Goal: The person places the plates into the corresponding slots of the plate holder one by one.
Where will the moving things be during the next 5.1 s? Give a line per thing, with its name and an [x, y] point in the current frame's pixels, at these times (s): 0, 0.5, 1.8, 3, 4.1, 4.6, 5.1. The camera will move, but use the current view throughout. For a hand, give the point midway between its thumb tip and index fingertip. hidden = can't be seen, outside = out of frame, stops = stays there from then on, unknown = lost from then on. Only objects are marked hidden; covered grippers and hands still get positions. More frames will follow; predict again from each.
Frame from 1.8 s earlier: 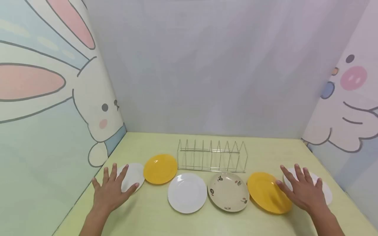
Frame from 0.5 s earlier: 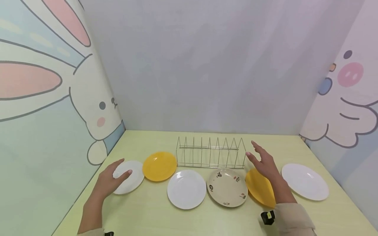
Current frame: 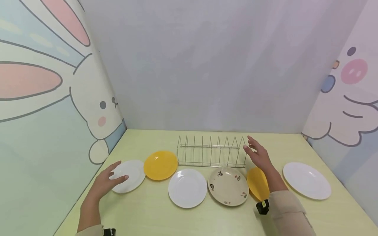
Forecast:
small white plate: [128, 176] [128, 176] [128, 177] [121, 172] [127, 161] [136, 159] [147, 154]
left hand: [121, 171] [117, 176] [109, 182] [101, 177] [109, 169] [120, 166] [132, 160]

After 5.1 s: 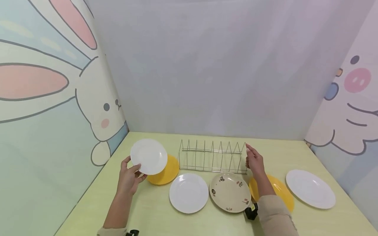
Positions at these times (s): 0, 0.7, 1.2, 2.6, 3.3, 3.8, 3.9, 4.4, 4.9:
small white plate: [149, 157] [162, 146] [169, 140] [182, 147] [183, 149] [187, 151] stops
left hand: [133, 162] [149, 151] [159, 145] [178, 148] [181, 151] [171, 156] [169, 156] [157, 160] [150, 161]

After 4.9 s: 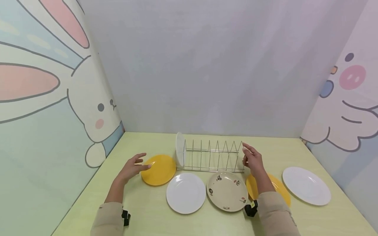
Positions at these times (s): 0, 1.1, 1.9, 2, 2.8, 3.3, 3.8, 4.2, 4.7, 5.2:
small yellow plate: [159, 170] [159, 170] [150, 166] [150, 166] [149, 150] [155, 141] [169, 139] [177, 138] [181, 142] [185, 148]
left hand: [146, 161] [142, 169] [134, 163] [134, 163] [132, 154] [140, 147] [157, 144] [167, 143] [174, 147] [179, 150]

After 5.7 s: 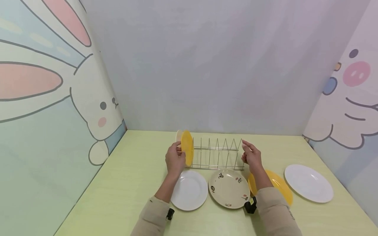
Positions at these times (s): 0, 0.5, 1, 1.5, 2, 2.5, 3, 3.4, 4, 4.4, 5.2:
medium white plate: [190, 190] [190, 190] [190, 190] [190, 190] [190, 190] [188, 191] [187, 191] [182, 186] [185, 178] [192, 166] [192, 143]
left hand: [182, 148] [184, 148] [185, 155] [184, 169] [179, 177] [177, 182] [175, 180] [170, 175] [172, 168] [177, 160] [180, 149]

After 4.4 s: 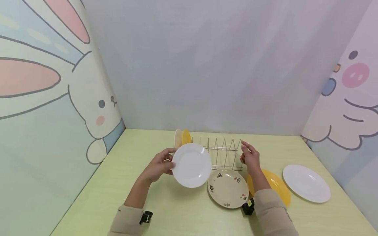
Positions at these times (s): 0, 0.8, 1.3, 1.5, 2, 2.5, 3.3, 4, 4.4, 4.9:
medium white plate: [191, 165] [191, 142] [187, 134] [186, 134] [188, 138] [194, 142] [196, 146] stops
left hand: [176, 159] [179, 148] [180, 143] [180, 144] [185, 147] [191, 151] [193, 153] [194, 157] [198, 162] [204, 172]

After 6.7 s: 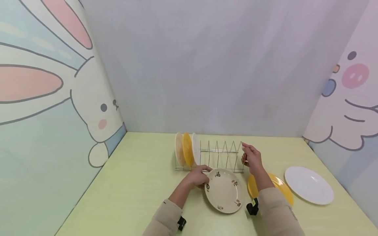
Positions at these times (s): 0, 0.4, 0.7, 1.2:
beige floral plate: [224, 191] [220, 187] stops
left hand: [212, 181] [208, 177] [207, 174] [206, 174]

